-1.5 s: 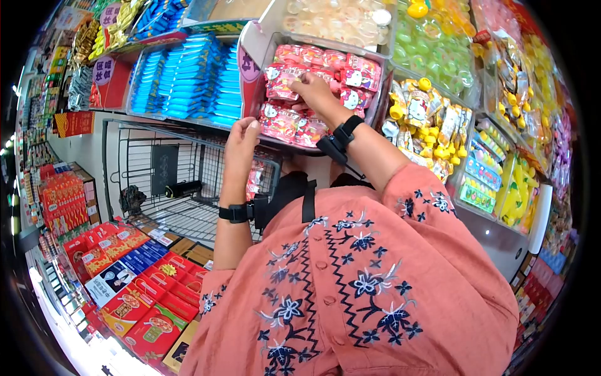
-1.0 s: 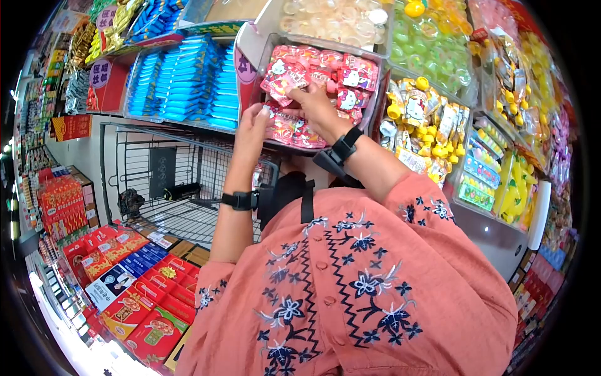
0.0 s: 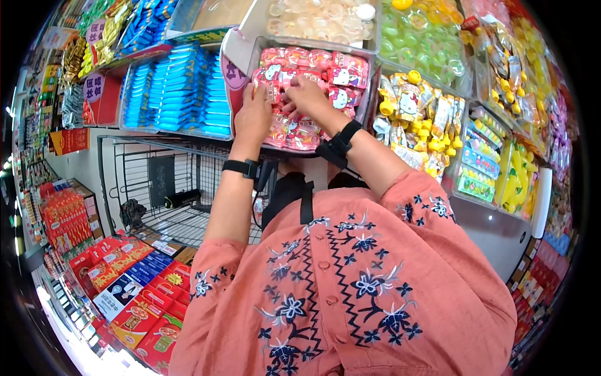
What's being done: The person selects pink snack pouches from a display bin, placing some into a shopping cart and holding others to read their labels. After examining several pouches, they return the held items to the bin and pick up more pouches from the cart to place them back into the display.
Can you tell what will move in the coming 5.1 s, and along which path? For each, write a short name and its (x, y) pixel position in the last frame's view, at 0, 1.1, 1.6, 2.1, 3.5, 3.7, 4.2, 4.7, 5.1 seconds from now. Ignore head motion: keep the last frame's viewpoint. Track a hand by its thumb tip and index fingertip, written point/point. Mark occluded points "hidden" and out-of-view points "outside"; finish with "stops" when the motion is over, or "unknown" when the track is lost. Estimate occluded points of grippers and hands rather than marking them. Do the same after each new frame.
pink Hello Kitty spouted pouch: hidden hidden hidden hidden (249, 202) (249, 202) (251, 198) (248, 191) (214, 195)
left hand: (269, 102)/(264, 84) (231, 123)/(221, 112) (239, 160)/(230, 150) (243, 160)/(236, 152) (246, 202)/(244, 207) (245, 202)/(242, 206) (248, 203)/(247, 203) (253, 197)/(246, 199) (215, 206)/(210, 201)
right hand: (286, 89)/(286, 86) (304, 85)/(300, 75) (281, 99)/(285, 95) (282, 100)/(285, 96) (237, 178)/(240, 180) (237, 180)/(241, 181) (245, 179)/(249, 181) (257, 177)/(260, 180) (238, 172)/(241, 173)

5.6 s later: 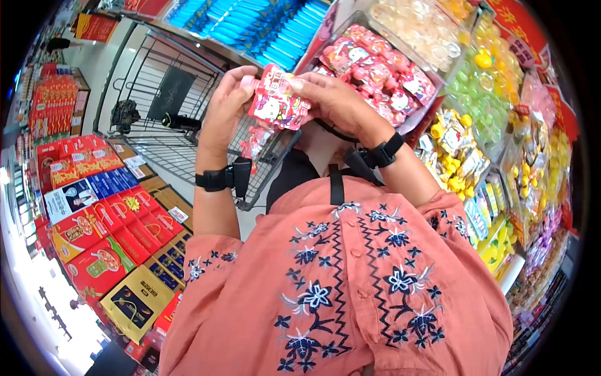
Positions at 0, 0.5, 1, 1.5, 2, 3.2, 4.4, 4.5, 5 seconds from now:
pink Hello Kitty spouted pouch: (279, 100) (328, 70) (334, 81) (332, 96) (342, 105) (371, 91) (386, 43) stops
left hand: (249, 85)/(254, 72) (296, 73)/(299, 74) (301, 71)/(315, 73) (296, 79)/(308, 80) (309, 83)/(317, 89) (343, 71)/(343, 70) (370, 53)/(359, 47) (369, 52)/(360, 41) (376, 54)/(369, 41)
right hand: (296, 83)/(289, 85) (341, 74)/(340, 67) (344, 77)/(339, 81) (342, 81)/(337, 88) (353, 88)/(348, 99) (389, 81)/(374, 77) (401, 60)/(396, 54) (402, 58)/(395, 50) (403, 56)/(394, 49)

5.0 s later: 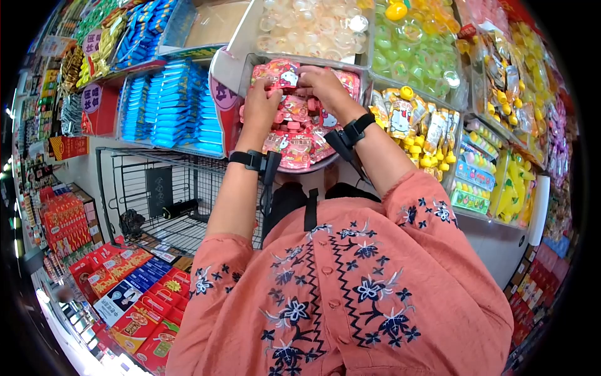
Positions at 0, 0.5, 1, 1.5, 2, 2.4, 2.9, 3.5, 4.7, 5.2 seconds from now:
pink Hello Kitty spouted pouch: (277, 75) (279, 75) (284, 104) (291, 115) (313, 109) (321, 127) (324, 130) (329, 127) stops
left hand: (279, 90)/(269, 80) (275, 89)/(270, 84) (277, 120)/(273, 111) (275, 96)/(277, 83) (293, 100)/(288, 93) (305, 116)/(301, 110) (308, 121)/(302, 110) (241, 133)/(239, 125) (240, 216)/(238, 215) (243, 220)/(237, 220)
right hand: (303, 75)/(294, 71) (309, 74)/(300, 74) (305, 101)/(306, 106) (300, 109)/(295, 110) (327, 98)/(329, 100) (334, 117)/(338, 118) (338, 118)/(338, 114) (330, 91)/(323, 88) (228, 199)/(230, 200) (232, 198)/(233, 199)

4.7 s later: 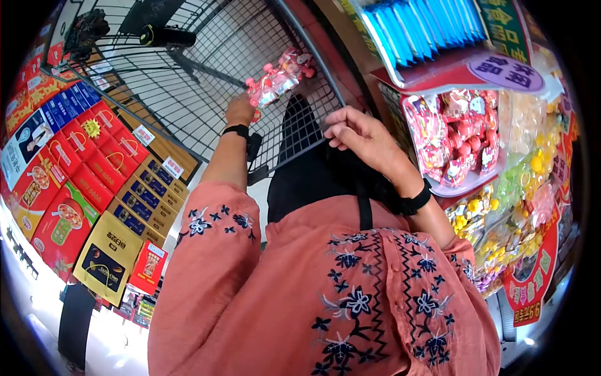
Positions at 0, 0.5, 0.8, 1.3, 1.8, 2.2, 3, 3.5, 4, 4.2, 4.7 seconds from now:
pink Hello Kitty spouted pouch: (254, 112) (251, 110) (257, 100) (463, 261) (479, 256) (479, 249) (470, 238) (473, 248) (483, 241) (480, 240) (485, 258)
left hand: (252, 103)/(247, 98) (254, 111)/(244, 104) (240, 112)/(237, 95) (440, 274)/(466, 223) (497, 249)/(494, 208) (465, 236)/(467, 214) (469, 217)/(453, 188) (489, 245)/(476, 196) (452, 239)/(440, 225) (449, 239)/(436, 226) (460, 256)/(451, 244)
right hand: (337, 129)/(329, 124) (341, 130)/(331, 125) (367, 139)/(355, 126) (496, 244)/(491, 201) (498, 247)/(498, 222) (506, 242)/(495, 223) (492, 237)/(480, 221) (499, 235)/(490, 226) (502, 234)/(492, 224) (498, 230)/(488, 220) (484, 244)/(471, 240)

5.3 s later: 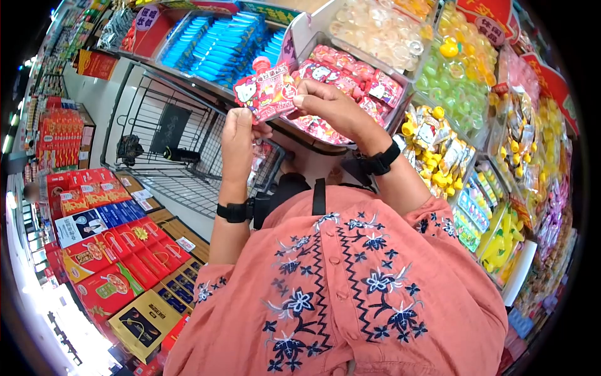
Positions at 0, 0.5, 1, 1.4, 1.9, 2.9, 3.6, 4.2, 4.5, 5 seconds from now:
pink Hello Kitty spouted pouch: (267, 93) (276, 105) (291, 109) (320, 78) (336, 113) (342, 124) (335, 122) stops
left hand: (242, 109)/(256, 114) (241, 92)/(253, 96) (257, 93)/(266, 103) (263, 74)/(275, 77) (320, 102)/(316, 99) (333, 122)/(332, 102) (314, 104)/(312, 83) (231, 159)/(225, 157) (241, 171)/(239, 170) (240, 174)/(235, 178)
right hand: (294, 99)/(310, 108) (305, 97)/(307, 107) (312, 94)/(318, 102) (348, 68)/(349, 74) (357, 104)/(359, 105) (361, 119)/(368, 109) (372, 97)/(374, 89) (286, 146)/(288, 144) (270, 147)/(272, 147) (261, 151)/(264, 153)

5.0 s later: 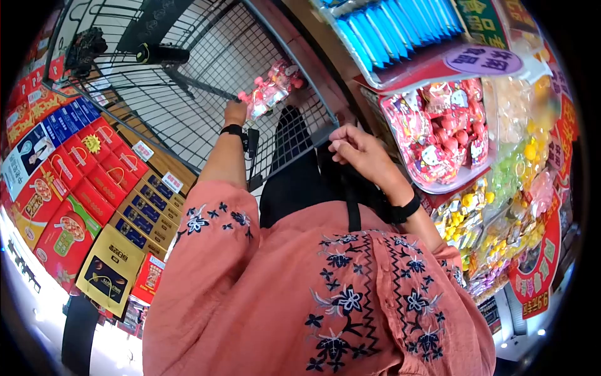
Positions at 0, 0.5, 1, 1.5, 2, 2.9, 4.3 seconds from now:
pink Hello Kitty spouted pouch: (256, 102) (255, 104) (261, 107) (260, 111) (460, 232) (482, 232) (475, 228)
left hand: (246, 102)/(235, 102) (246, 104)/(240, 103) (250, 110)/(249, 112) (231, 112)/(233, 108) (455, 195)/(449, 177) (488, 214)/(470, 199) (493, 221)/(491, 196)
right hand: (336, 145)/(333, 144) (322, 143)/(318, 140) (324, 143)/(320, 141) (356, 154)/(349, 147) (494, 217)/(477, 206) (500, 234)/(485, 226) (493, 226)/(479, 217)

